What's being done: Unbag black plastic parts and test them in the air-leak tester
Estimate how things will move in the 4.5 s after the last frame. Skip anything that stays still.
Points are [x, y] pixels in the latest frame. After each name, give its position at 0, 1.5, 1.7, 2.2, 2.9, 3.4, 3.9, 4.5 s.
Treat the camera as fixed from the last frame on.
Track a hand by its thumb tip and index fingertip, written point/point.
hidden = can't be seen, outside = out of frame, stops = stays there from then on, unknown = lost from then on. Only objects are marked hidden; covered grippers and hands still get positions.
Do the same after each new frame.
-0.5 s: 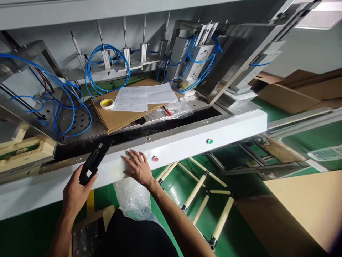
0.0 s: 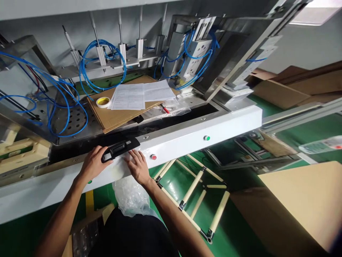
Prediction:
long black plastic part: [121, 149] [121, 153] [121, 153] [116, 155] [122, 154] [116, 154] stops
clear plastic wrapper: [121, 162] [111, 169] [113, 168] [116, 159] [122, 156] [116, 155] stops
left hand: [110, 158]/[107, 148] [103, 178]/[103, 174] [97, 171]/[99, 172] [96, 161]/[96, 160] [113, 162]/[111, 151] [110, 162]/[110, 149] [106, 153]/[109, 152] [105, 164]/[108, 157]
right hand: [128, 163]/[123, 157] [127, 162]/[121, 157] [127, 160]/[122, 155] [126, 151]/[123, 150] [129, 147]/[127, 142] [122, 155]/[117, 148] [119, 154]/[117, 146] [120, 162]/[116, 146]

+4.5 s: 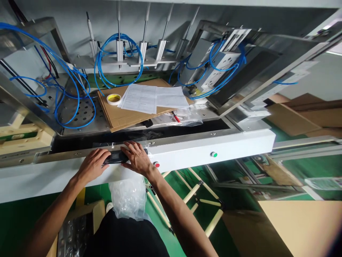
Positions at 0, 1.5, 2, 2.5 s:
long black plastic part: [118, 156] outside hidden hidden
clear plastic wrapper: [118, 157] outside hidden hidden
right hand: [121, 163]/[120, 146] outside unknown

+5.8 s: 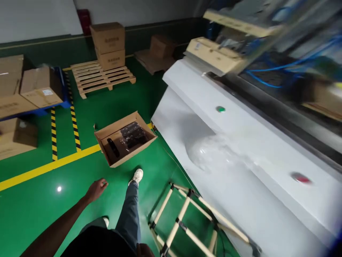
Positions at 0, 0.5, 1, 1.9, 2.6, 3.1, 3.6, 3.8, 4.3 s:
long black plastic part: [113, 148] [116, 143] [118, 140] [120, 134] [176, 125] [241, 115] [278, 95] [281, 85] [313, 105]
clear plastic wrapper: hidden [124, 137] [124, 137] [125, 137] [252, 107] [302, 144] [292, 154] [265, 150] [270, 152]

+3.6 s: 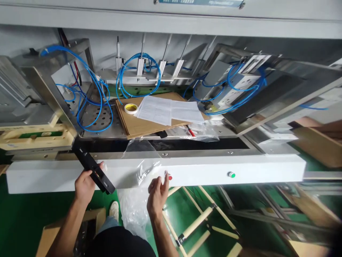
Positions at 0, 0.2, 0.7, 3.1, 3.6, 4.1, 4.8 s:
long black plastic part: [93, 168] [86, 163] [112, 158] [50, 125] [52, 127] [44, 134] [44, 134]
clear plastic wrapper: [142, 161] [135, 163] [137, 159] stops
left hand: [91, 168]/[97, 164] [87, 166]/[88, 163] [111, 156]/[116, 155] unknown
right hand: [160, 174]/[166, 169] [155, 175]/[161, 173] [153, 182]/[162, 178] [43, 126]/[49, 120] [39, 136]/[39, 128] [57, 185]/[52, 179] [222, 179]/[234, 179]

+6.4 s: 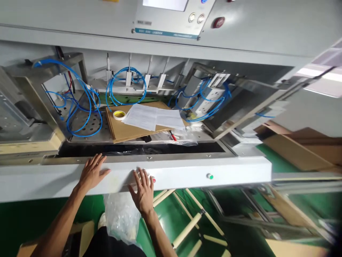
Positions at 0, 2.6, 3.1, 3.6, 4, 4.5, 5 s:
red and black marker: [173, 136] [173, 136] [169, 143] [186, 161] [251, 250] outside outside
red marker cap: hidden hidden hidden [195, 171] outside outside outside

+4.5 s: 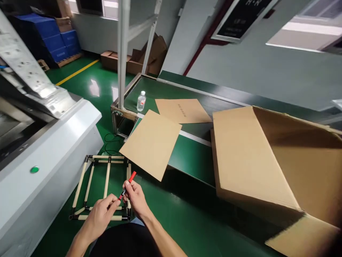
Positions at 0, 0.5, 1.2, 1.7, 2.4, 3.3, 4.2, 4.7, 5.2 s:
red and black marker: [126, 187] [153, 167] [155, 147] [171, 158] [157, 154] [162, 158] [153, 155] [153, 155] [160, 154]
red marker cap: [117, 203] [139, 189] [104, 219] [146, 168] [139, 163] [146, 140] stops
plain cardboard sheet: [151, 142] [151, 142] [151, 142] [158, 137] [162, 134] [165, 132] [160, 129] stops
left hand: [116, 197]/[112, 207] [139, 189]/[133, 204] [110, 210]/[110, 227] [148, 164]/[151, 167] [142, 162]/[143, 164] [148, 140]/[147, 142] stops
right hand: [124, 178]/[122, 185] [158, 162]/[153, 170] [147, 144]/[149, 146] [162, 152]/[163, 155] [151, 149]/[152, 153] [154, 151]/[156, 155] [144, 152]/[147, 155] [144, 152]/[147, 156] [153, 149]/[155, 155]

